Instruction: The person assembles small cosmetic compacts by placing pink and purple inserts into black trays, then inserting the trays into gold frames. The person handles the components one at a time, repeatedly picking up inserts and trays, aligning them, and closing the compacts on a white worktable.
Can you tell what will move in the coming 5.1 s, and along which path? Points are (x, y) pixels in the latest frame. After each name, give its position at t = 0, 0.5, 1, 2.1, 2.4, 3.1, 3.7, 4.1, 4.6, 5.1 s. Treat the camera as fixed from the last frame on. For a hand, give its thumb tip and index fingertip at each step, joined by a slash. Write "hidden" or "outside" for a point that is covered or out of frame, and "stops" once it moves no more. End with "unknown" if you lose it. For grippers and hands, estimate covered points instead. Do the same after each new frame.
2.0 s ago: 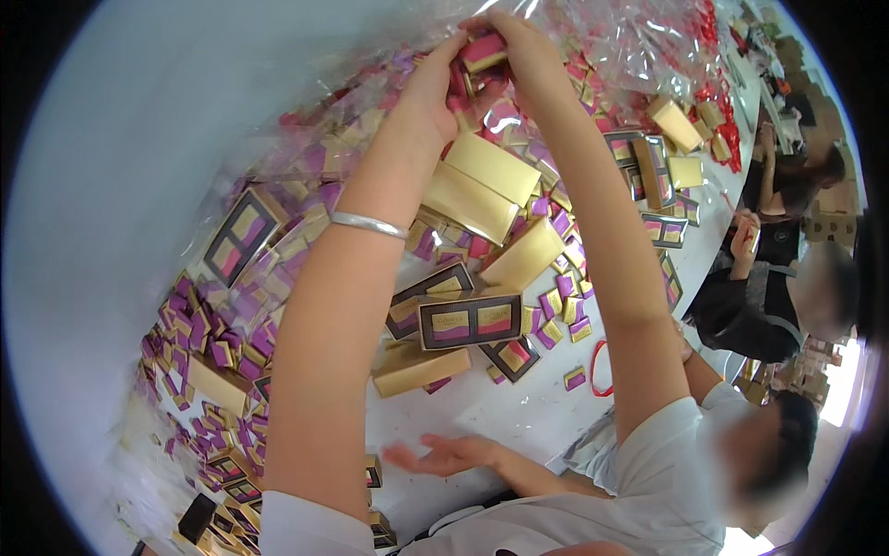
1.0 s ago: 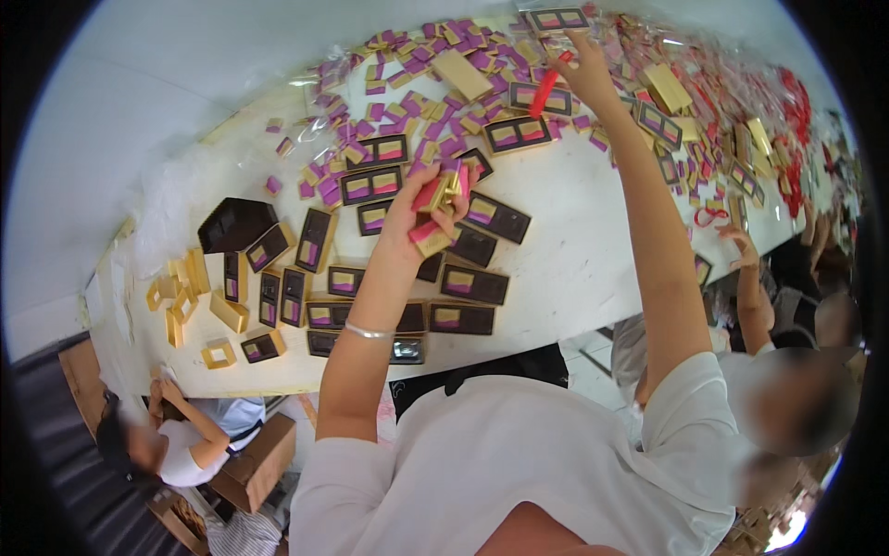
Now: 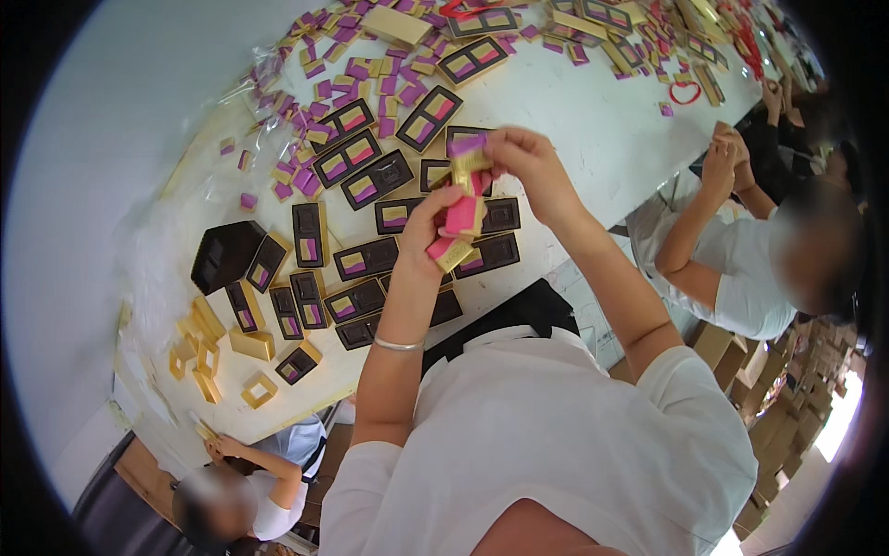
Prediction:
handful of pink and gold inserts: (460, 220) (435, 213) (453, 244) (437, 246) (417, 243) (425, 236) (450, 216) (440, 210) (408, 185) (423, 178)
black tray in gold frame: (469, 136) (469, 136) (469, 136) (469, 136) (485, 140) (484, 139) (512, 126) (512, 126) (512, 126) hidden
pink and gold insert: hidden hidden (495, 212) (506, 145) (507, 152) (499, 139) (526, 121) hidden hidden hidden
pink and gold insert: hidden hidden hidden hidden hidden hidden (476, 192) (469, 200) (479, 172) (471, 176)
left hand: (460, 187)/(470, 163) (431, 180)/(457, 156) (460, 206)/(480, 198) (433, 210)/(460, 208) (410, 208)/(436, 201) (420, 196)/(447, 191) (463, 188)/(461, 181) (463, 204)/(455, 191) (425, 188)/(417, 177) (438, 179)/(420, 168)
right hand: (487, 144)/(478, 150) (463, 150)/(445, 134) (510, 224)/(504, 206) (503, 145)/(505, 132) (503, 144)/(509, 136) (506, 142)/(509, 136) (476, 215)/(477, 182) (478, 212)/(476, 184) (490, 186)/(487, 175) (481, 174)/(477, 169)

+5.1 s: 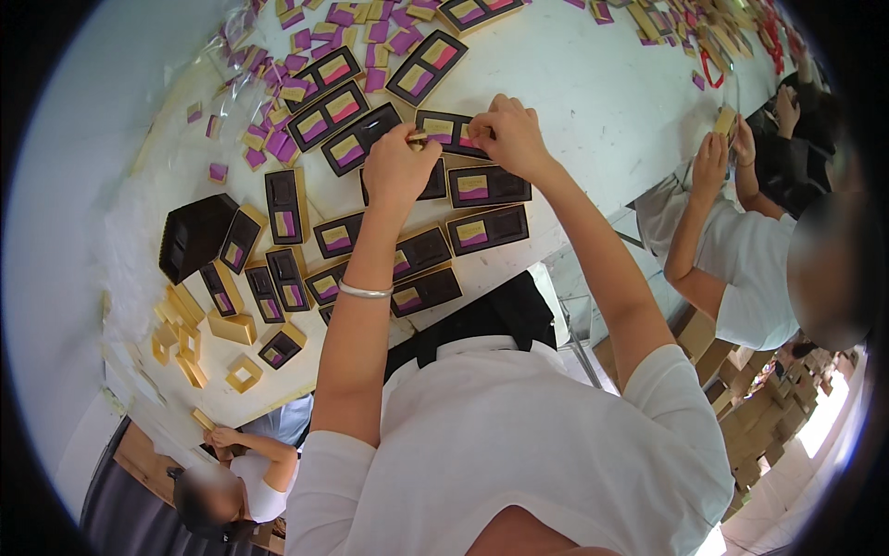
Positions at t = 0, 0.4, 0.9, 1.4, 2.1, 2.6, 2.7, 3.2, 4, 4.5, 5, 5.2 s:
handful of pink and gold inserts: (417, 139) (448, 219) (451, 242) (455, 251) (460, 249) (464, 248) (460, 251) (446, 238) (438, 246) (432, 252) (400, 225) (369, 192)
black tray in gold frame: (489, 185) (489, 185) (489, 185) (489, 185) (485, 184) (504, 128) stops
black tray in gold frame: (488, 228) (488, 228) (488, 228) (488, 228) (488, 228) (486, 227) (486, 226) (485, 225) (491, 224) (534, 169) stops
pink and gold insert: (472, 136) (474, 86) stops
pink and gold insert: hidden (476, 178) (499, 202) (503, 246) (506, 182) (519, 115) stops
pink and gold insert: hidden hidden hidden hidden hidden hidden (481, 234) (508, 218) (506, 216) (550, 162) stops
pink and gold insert: hidden hidden hidden hidden hidden hidden hidden hidden hidden hidden (436, 214) (433, 171)
left hand: (434, 140)/(413, 127) (448, 150)/(480, 194) (484, 196)/(480, 218) (488, 227)/(489, 238) (472, 214)/(457, 183) (468, 189)/(491, 210) (473, 197)/(493, 217) (463, 242)/(446, 230) (466, 245)/(452, 218) (407, 192)/(461, 206) (413, 217)/(416, 214) (379, 186)/(372, 196)
right hand: (484, 135)/(479, 129) (481, 191)/(473, 167) (508, 225)/(507, 202) (511, 272)/(503, 240) (507, 185)/(511, 176) (480, 247)/(483, 215) (494, 234)/(496, 215) (512, 223)/(520, 218) (504, 212)/(524, 195) (455, 261)/(456, 223) (438, 223)/(438, 204) (436, 173)/(440, 154)

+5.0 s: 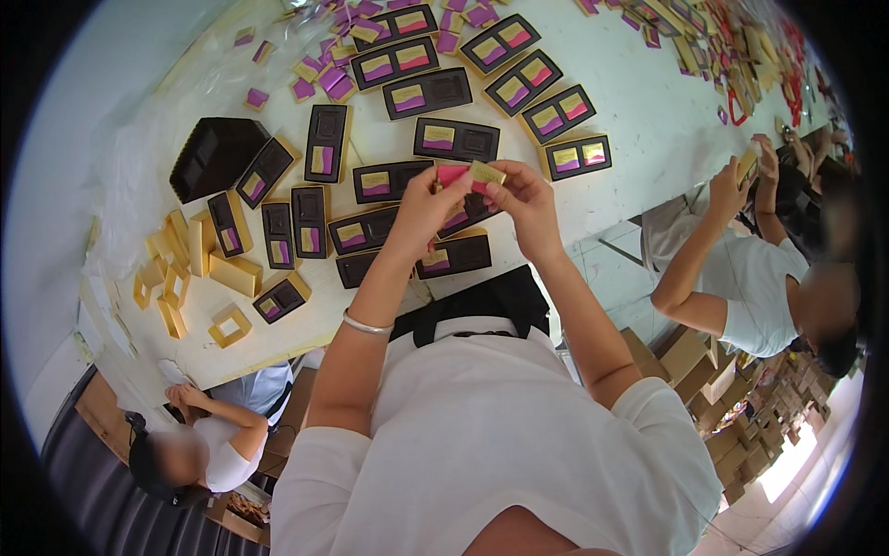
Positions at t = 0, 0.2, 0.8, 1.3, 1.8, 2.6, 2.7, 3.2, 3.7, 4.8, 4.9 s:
handful of pink and gold inserts: (447, 181) (417, 145) (422, 143) (413, 189) (401, 167) (385, 137) (391, 140) (410, 228) hidden (431, 267) (431, 268)
black tray in gold frame: (465, 213) (465, 213) (465, 213) (465, 213) (465, 213) (465, 213) (465, 213) (465, 213) (469, 204) (519, 155) (523, 155)
pink and gold insert: (486, 177) (482, 140) (473, 145) hidden hidden (477, 134) stops
pink and gold insert: hidden hidden hidden (449, 130) (446, 112) (446, 90) stops
pink and gold insert: hidden hidden hidden hidden hidden hidden hidden (469, 170) (494, 201) (537, 149) (540, 146)
left hand: (464, 173)/(463, 175) (430, 141)/(418, 151) (432, 135)/(420, 143) (429, 121)/(443, 145) (434, 116)/(435, 125) (370, 70)/(405, 86) (350, 70)/(416, 82) (451, 161)/(461, 139) (457, 224)/(431, 183) (454, 218)/(452, 203) (441, 198)/(453, 193)
right hand: (487, 184)/(489, 168) (485, 142)/(491, 125) (475, 139)/(488, 121) (456, 154)/(455, 126) (456, 131)/(462, 100) (444, 96)/(444, 77) (412, 121)/(411, 80) (464, 183)/(476, 135) (503, 214)/(500, 188) (540, 161)/(551, 154) (540, 164)/(552, 156)

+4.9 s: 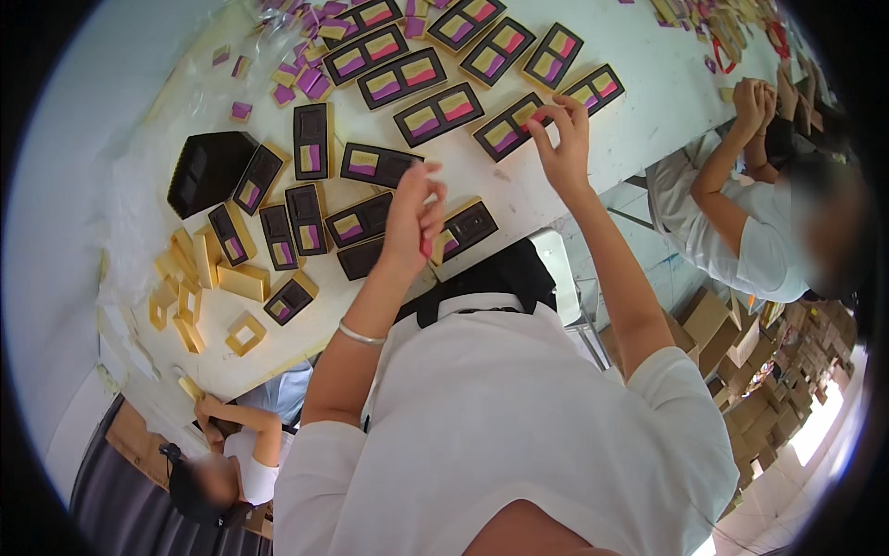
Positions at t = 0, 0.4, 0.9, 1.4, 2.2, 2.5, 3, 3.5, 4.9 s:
black tray in gold frame: (463, 231) (463, 231) (463, 231) (463, 231) (458, 220) (498, 168) (543, 128) hidden hidden
pink and gold insert: hidden (472, 214) (482, 247) (480, 233) (482, 208) (506, 165) (530, 142) hidden hidden
left hand: (428, 177)/(440, 171) (411, 154)/(449, 149) (471, 230)/(464, 215) (466, 231)/(464, 211) (448, 243)/(447, 203) (468, 194)/(474, 155) (510, 154)/(502, 114) (581, 77)/(572, 57) outside
right hand: (525, 131)/(536, 122) (472, 237)/(469, 211) (486, 260)/(473, 229) (497, 237)/(477, 224) (478, 219)/(480, 211) (520, 173)/(523, 166) outside outside outside

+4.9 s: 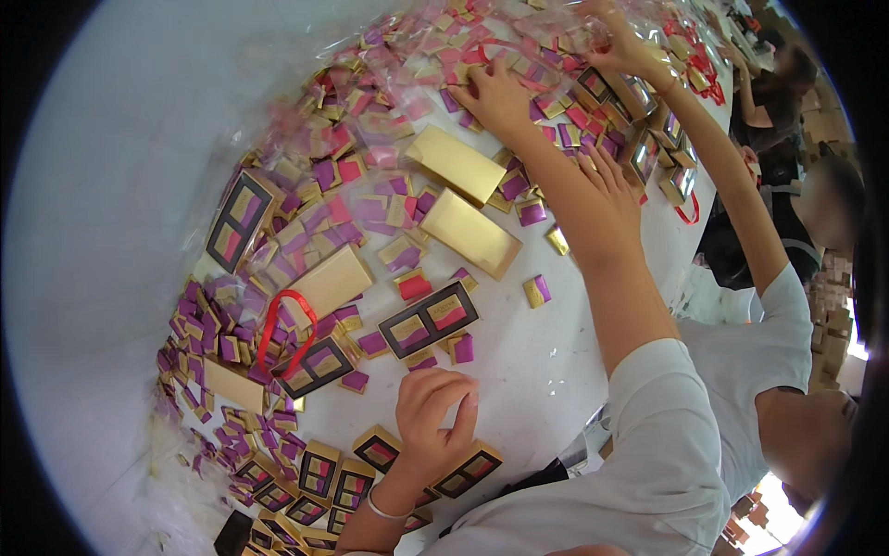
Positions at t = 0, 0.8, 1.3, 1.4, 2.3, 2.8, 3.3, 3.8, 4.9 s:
black tray in gold frame: (329, 542) (329, 542) (329, 542) (329, 542) (329, 542) (329, 542) (329, 533) (355, 512) (368, 526)
handful of pink and purple inserts: hidden (421, 96) (316, 464) (335, 540) outside outside (319, 530) (341, 524) outside
pink and gold insert: hidden hidden hidden hidden outside outside (338, 544) hidden (377, 527)
left hand: (468, 392)/(470, 386) (443, 416)/(447, 411) (325, 514)/(356, 477) (316, 535)/(342, 512) outside outside (323, 534)/(310, 521) (349, 527)/(341, 518) outside
right hand: (450, 92)/(467, 78) (404, 109)/(421, 95) (309, 481)/(293, 450) (332, 552)/(312, 536) outside outside (351, 534)/(343, 534) (374, 512)/(365, 510) outside

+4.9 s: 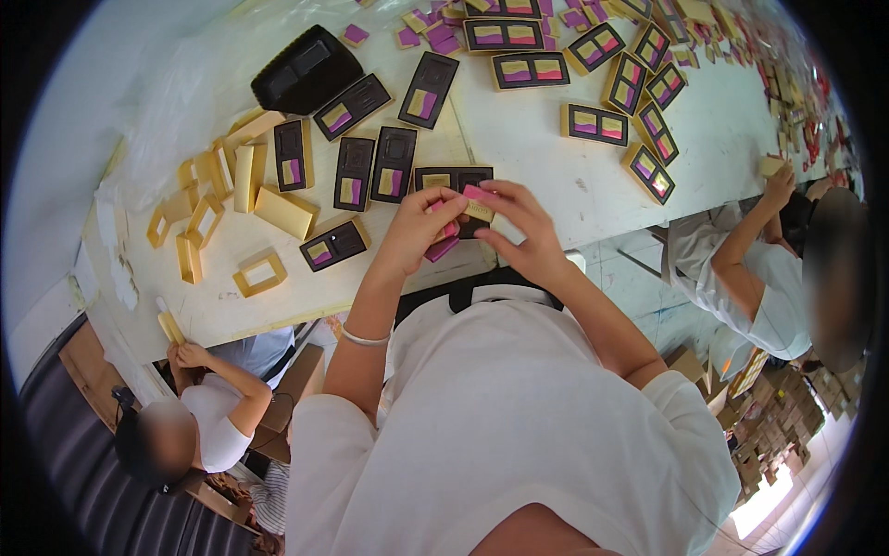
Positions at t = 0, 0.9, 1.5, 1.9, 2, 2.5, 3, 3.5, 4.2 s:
black tray in gold frame: (454, 223) (454, 223) (454, 223) (454, 223) (454, 223) (454, 223) (459, 223) (482, 213) (481, 206)
handful of pink and purple inserts: (443, 239) (416, 253) (450, 215) (452, 257) (442, 262) (404, 270) (419, 236) (437, 237) (431, 231)
pink and gold insert: (478, 203) (473, 183) stops
pink and gold insert: hidden hidden (448, 205) (461, 201) (466, 212) (482, 227) (477, 230) (502, 212) hidden
left hand: (463, 196)/(467, 205) (429, 219)/(415, 204) (418, 164)/(442, 180) (461, 196)/(468, 203) (464, 220)/(467, 219) (428, 237)/(430, 245) (430, 229)/(420, 211) (448, 208)/(444, 200) (458, 225)/(457, 226)
right hand: (483, 229)/(478, 197) (478, 192)/(477, 181) (452, 250)/(458, 218) (468, 212)/(477, 201) (474, 226)/(482, 212) (496, 246)/(489, 232) (484, 240)/(486, 230) (506, 217)/(504, 210) (471, 236)/(465, 220)

